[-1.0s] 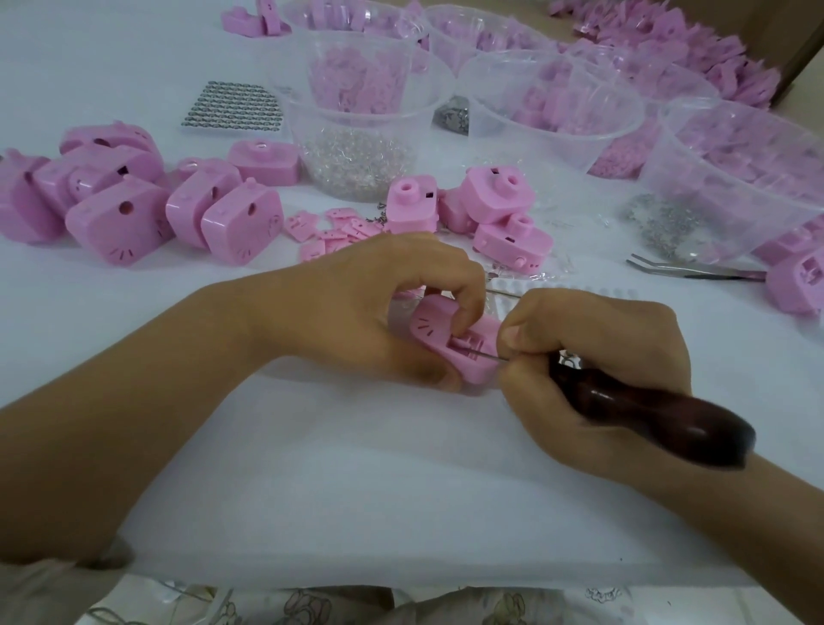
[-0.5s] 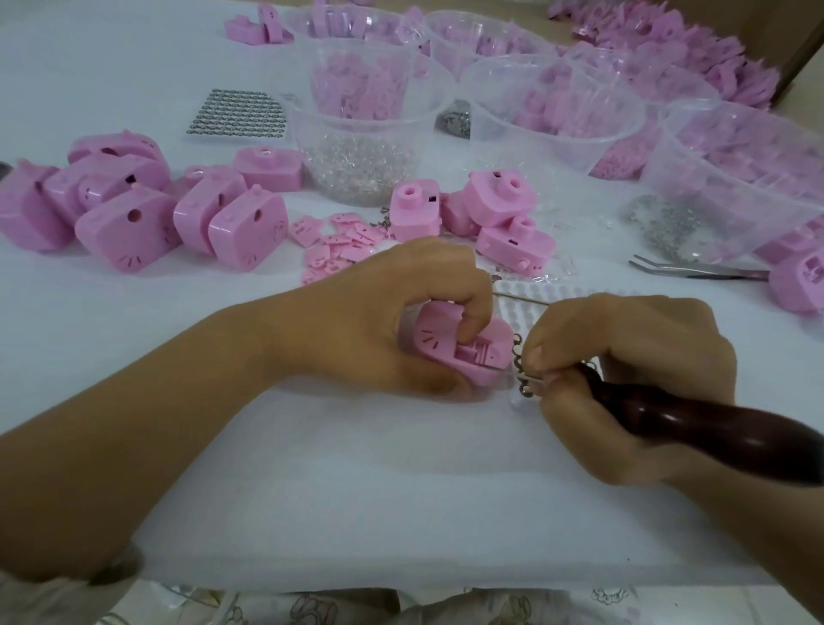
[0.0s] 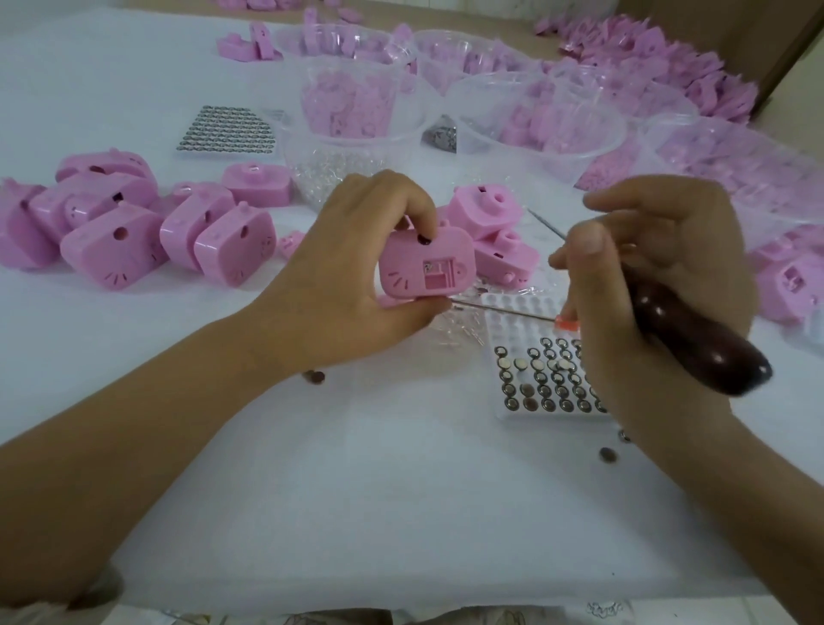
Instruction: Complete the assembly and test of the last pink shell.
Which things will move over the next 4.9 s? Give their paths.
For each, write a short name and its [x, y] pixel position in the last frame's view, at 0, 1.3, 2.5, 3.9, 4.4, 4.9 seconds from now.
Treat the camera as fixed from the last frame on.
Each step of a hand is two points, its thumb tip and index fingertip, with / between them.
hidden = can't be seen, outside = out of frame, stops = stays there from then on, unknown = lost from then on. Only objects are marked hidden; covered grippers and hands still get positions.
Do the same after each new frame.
pink plastic toy camera shell: [427, 263] [459, 320] [453, 342] stops
awl with dark red wooden handle: [672, 322] [663, 307] [649, 291] hidden hidden [681, 297]
left hand: [451, 302]/[429, 239] [489, 360]/[462, 326] [489, 370]/[458, 330] [474, 395]/[446, 348] [488, 388]/[457, 339] [477, 382]/[445, 342]
right hand: [563, 212]/[597, 200] [523, 280]/[515, 305] [540, 299]/[538, 334] unknown

